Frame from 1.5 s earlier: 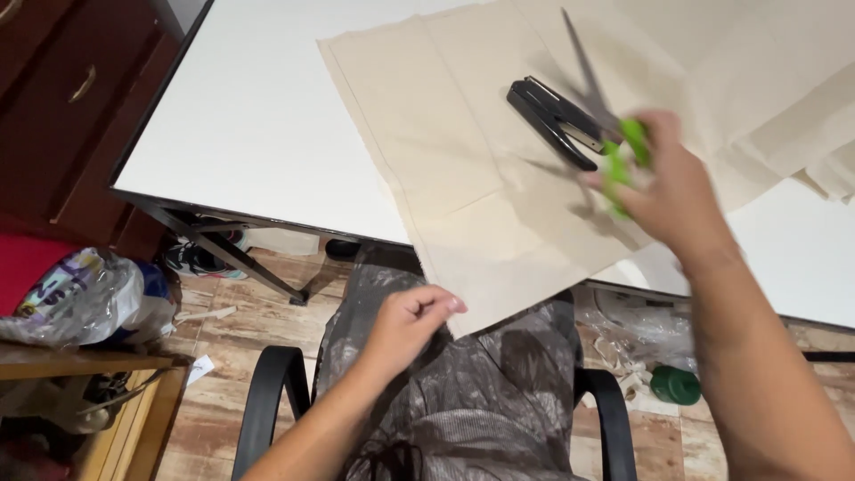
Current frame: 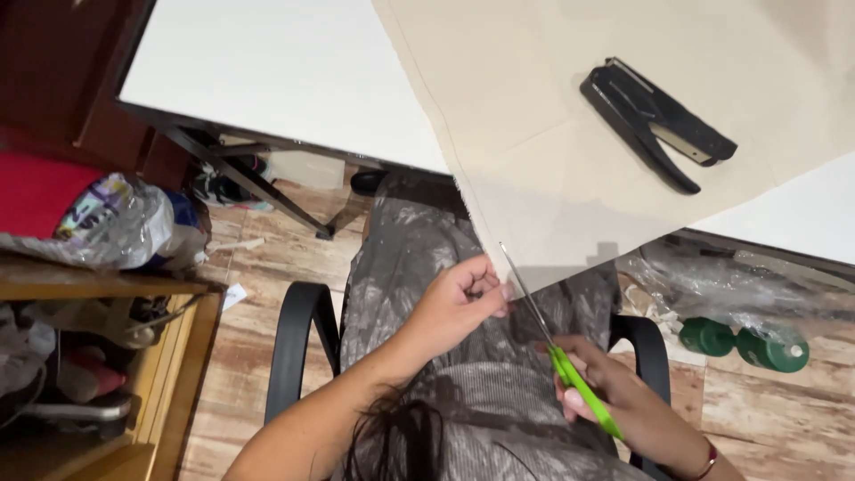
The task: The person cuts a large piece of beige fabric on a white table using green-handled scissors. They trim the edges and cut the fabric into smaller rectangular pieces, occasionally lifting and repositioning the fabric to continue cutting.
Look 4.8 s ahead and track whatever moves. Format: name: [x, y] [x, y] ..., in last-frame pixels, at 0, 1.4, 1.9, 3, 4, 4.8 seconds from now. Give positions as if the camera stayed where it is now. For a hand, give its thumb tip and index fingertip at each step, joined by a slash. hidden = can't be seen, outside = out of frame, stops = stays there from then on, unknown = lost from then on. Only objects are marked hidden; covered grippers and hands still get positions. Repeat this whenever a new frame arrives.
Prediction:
green-handled scissors: [552, 347] [534, 336] [520, 305] [514, 282] [514, 278] [502, 247]
large beige fabric: [601, 114] [599, 98] [596, 93] [599, 92] [615, 71] [603, 66]
thin beige fabric strip: hidden hidden hidden [501, 280] [498, 254] [490, 237]
left hand: [509, 289]/[514, 288] [508, 296]/[508, 301] [505, 298]/[506, 304] [506, 306]/[499, 314] [489, 211]/[485, 226] [486, 215]/[483, 230]
right hand: [559, 384]/[541, 347] [533, 376]/[519, 343] [521, 349]/[504, 319] [513, 326]/[501, 317] [509, 322]/[504, 311] [496, 285]/[502, 310]

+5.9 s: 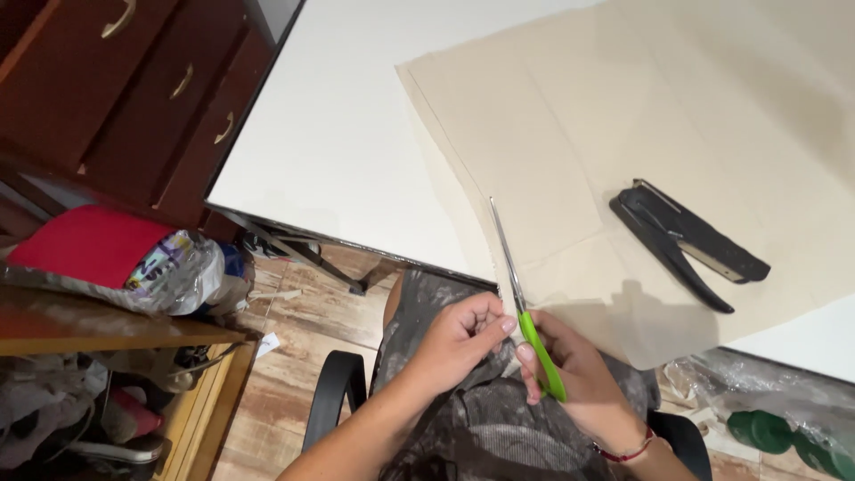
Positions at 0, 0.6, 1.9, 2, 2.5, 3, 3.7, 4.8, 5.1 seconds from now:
green-handled scissors: [521, 307] [515, 273] [502, 235] [500, 237] [492, 198] [489, 200] [480, 174] [477, 177] [467, 152]
large beige fabric: [635, 174] [634, 160] [632, 147] [633, 150] [638, 143] [637, 145] [636, 146] [640, 126] [640, 127]
thin beige fabric strip: [512, 327] [511, 323] [501, 301] [500, 303] [500, 287] [499, 284] [496, 267] [453, 203] [451, 195]
left hand: [512, 319]/[510, 332] [513, 322]/[499, 336] [508, 332]/[495, 344] [508, 332]/[495, 344] [510, 332]/[497, 343] [510, 332]/[500, 343] [508, 334]/[502, 340] [443, 120]/[441, 133] [442, 123]/[442, 135]
right hand: [513, 346]/[502, 328] [510, 312]/[496, 310] [499, 274]/[489, 276] [497, 273]/[491, 279] [490, 226]/[483, 247] [484, 230]/[483, 247] [476, 201]/[466, 207] [475, 205]/[466, 200] [467, 177]/[454, 182]

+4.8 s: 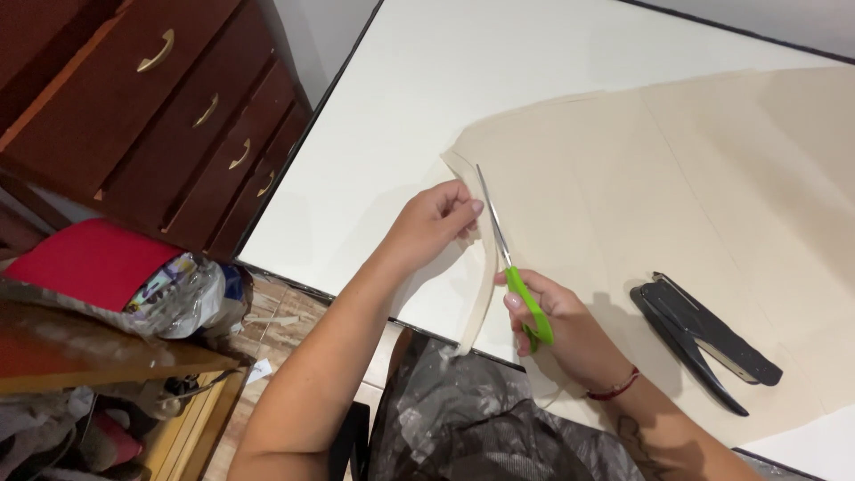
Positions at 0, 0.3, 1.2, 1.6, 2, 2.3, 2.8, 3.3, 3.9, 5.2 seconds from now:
green-handled scissors: [509, 265] [501, 240] [491, 218] [488, 212] [484, 213] [483, 208] [476, 196] [474, 182] [466, 164] [662, 298]
large beige fabric: [675, 240] [675, 242] [667, 241] [661, 240] [660, 240] [663, 242] [658, 237] [651, 234] [654, 235] [730, 245]
thin beige fabric strip: [484, 287] [482, 279] [471, 281] [471, 277] [463, 269] [457, 258] [447, 247] [443, 244] [445, 231] hidden
left hand: [480, 207]/[476, 218] [479, 210]/[477, 221] [479, 217]/[475, 226] [478, 218]/[475, 228] [469, 193]/[467, 209] [453, 147]/[456, 162] stops
right hand: [508, 296]/[495, 282] [501, 267]/[485, 265] [486, 242]/[475, 246] [482, 235]/[472, 240] [480, 238]/[471, 241] [478, 231]/[470, 230] [470, 219]/[463, 219] [468, 203]/[462, 211] [458, 181]/[451, 194] [642, 342]/[669, 282]

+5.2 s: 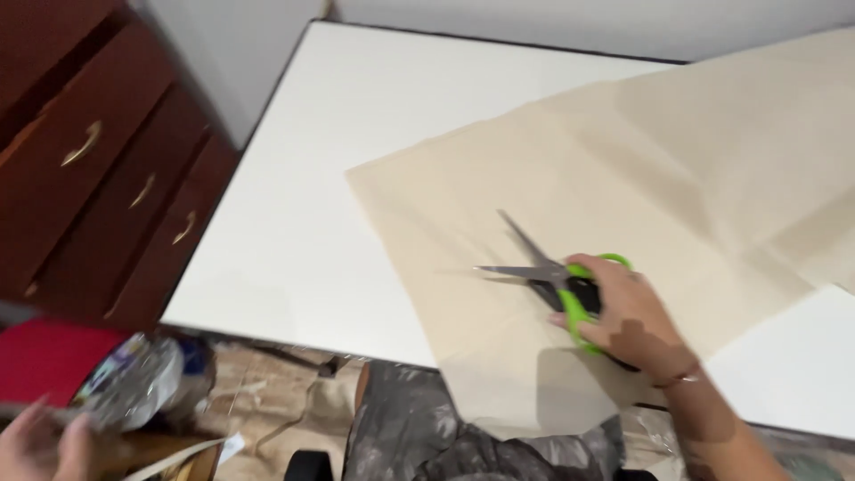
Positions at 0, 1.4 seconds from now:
green-handled scissors: [561, 278] outside
large beige fabric: [601, 220] [514, 222]
black stapler: [574, 299] outside
right hand: [551, 321]/[566, 263] outside

